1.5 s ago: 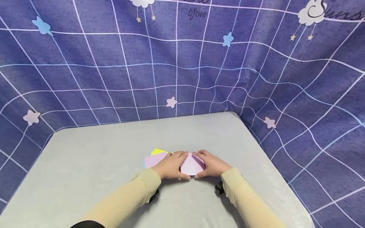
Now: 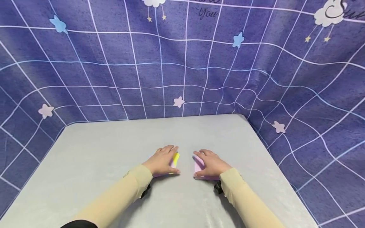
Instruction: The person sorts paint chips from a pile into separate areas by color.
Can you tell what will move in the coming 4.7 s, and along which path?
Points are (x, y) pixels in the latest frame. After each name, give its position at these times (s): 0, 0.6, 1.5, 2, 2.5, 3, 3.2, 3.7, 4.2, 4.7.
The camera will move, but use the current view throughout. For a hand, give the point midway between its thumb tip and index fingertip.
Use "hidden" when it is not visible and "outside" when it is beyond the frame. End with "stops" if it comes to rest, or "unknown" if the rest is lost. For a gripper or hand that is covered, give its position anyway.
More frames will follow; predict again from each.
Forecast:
pink paint chip: (165, 166) (165, 163) (161, 167) (162, 167) (163, 166) (166, 161) (170, 161) (189, 163) (205, 163) (205, 166)
yellow paint chip: (174, 160) (174, 160) (174, 160) (174, 160) (174, 160) (174, 160) (174, 160) (164, 164) (166, 163) (167, 162)
left hand: (175, 159) (161, 160) (156, 165) (157, 166) (157, 166) (158, 162) (160, 162) (162, 164) (164, 165) (163, 162)
right hand: (191, 163) (168, 162) (159, 166) (159, 166) (158, 166) (163, 162) (167, 162) (186, 165) (202, 166) (203, 169)

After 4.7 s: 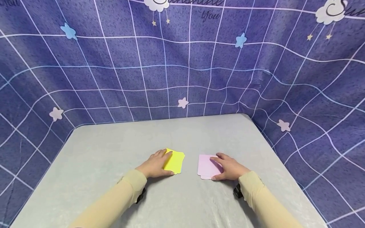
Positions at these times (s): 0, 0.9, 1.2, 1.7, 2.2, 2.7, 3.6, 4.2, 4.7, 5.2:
yellow paint chip: (173, 161) (170, 163) (170, 161) (171, 162) (167, 163) (159, 165) (140, 170) (128, 173) stops
left hand: (169, 162) (167, 162) (168, 163) (168, 162) (165, 162) (156, 165) (135, 170) (121, 175) (145, 167) (162, 164)
right hand: (208, 168) (168, 164) (170, 164) (169, 165) (166, 165) (158, 168) (136, 174) (136, 170) (156, 164) (163, 166)

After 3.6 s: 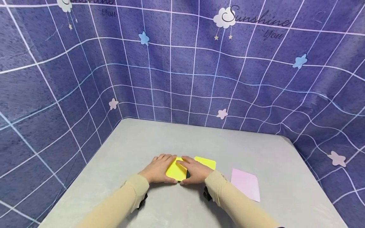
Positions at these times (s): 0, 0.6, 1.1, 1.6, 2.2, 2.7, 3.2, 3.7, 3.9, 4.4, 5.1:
yellow paint chip: (176, 169) (163, 170) stops
yellow paint chip: (204, 167) (204, 167) (202, 166) (203, 167) (205, 167) (205, 168) (203, 167) (196, 168) (196, 168) (197, 168) (186, 169)
left hand: (173, 168) (160, 169) (182, 167) (198, 168) (201, 168) (202, 167) (200, 166) (192, 167) (192, 167) (194, 168) (183, 168)
right hand: (175, 172) (174, 168) (193, 166) (199, 170) (202, 170) (201, 169) (200, 168) (192, 169) (192, 169) (195, 170) (183, 169)

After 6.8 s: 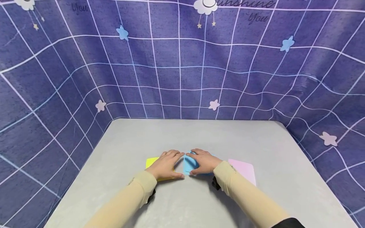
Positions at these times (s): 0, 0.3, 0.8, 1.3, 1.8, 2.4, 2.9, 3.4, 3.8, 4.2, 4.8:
blue paint chip: (192, 163) (194, 162) (197, 162) (196, 162) (197, 163) (196, 163) (196, 165) (196, 169) (197, 176) (198, 183) (201, 193)
left hand: (181, 164) (189, 164) stops
right hand: (184, 163) (190, 164) (194, 166) (192, 166) (193, 164) (192, 164) (193, 165) (192, 169) (194, 176) (195, 183) (197, 193)

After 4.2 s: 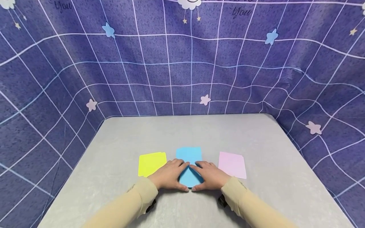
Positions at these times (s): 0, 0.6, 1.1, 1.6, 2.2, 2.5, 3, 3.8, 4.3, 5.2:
blue paint chip: (190, 176) (193, 184) (198, 183) stops
blue paint chip: (189, 156) (189, 156) (189, 156) (190, 156) (190, 156) (192, 155) (191, 156) (191, 155) (193, 158) (193, 170)
left hand: (185, 175) (188, 185) (188, 176) (185, 164) (186, 164) (187, 162) (188, 160) (186, 157) (188, 159) (189, 171)
right hand: (187, 176) (188, 186) (191, 177) (190, 165) (190, 165) (190, 162) (189, 159) (187, 157) unknown

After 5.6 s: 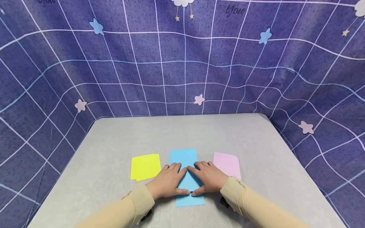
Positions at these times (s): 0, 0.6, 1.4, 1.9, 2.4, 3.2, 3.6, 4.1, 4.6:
blue paint chip: (189, 180) (190, 183) (190, 189) stops
blue paint chip: (184, 158) (184, 158) (185, 157) (185, 158) (186, 158) (186, 158) (187, 161) (189, 168) (190, 180)
left hand: (185, 179) (185, 180) (181, 163) (182, 163) (181, 160) (182, 160) (183, 162) (184, 168) (185, 179)
right hand: (185, 180) (185, 181) (185, 161) (185, 161) (183, 160) (184, 161) (184, 162) (185, 167) (186, 178)

